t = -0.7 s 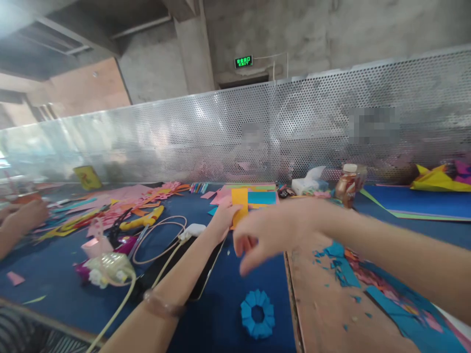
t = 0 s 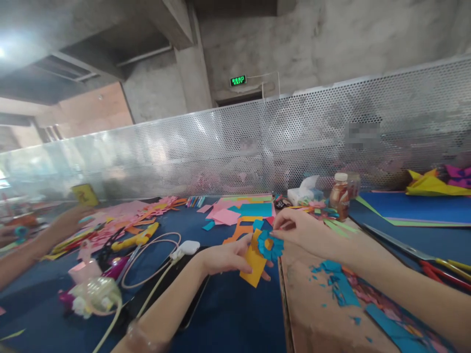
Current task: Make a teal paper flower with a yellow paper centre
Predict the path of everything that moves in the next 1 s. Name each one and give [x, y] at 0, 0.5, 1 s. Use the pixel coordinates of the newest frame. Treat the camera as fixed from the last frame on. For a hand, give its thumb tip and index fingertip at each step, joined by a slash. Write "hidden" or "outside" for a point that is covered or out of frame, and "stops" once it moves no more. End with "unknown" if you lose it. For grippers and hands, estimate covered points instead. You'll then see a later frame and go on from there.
yellow paper piece: [254, 263] [254, 273] [256, 275]
left hand: [256, 273]/[272, 243] [267, 258]/[276, 251] [269, 262]/[280, 254]

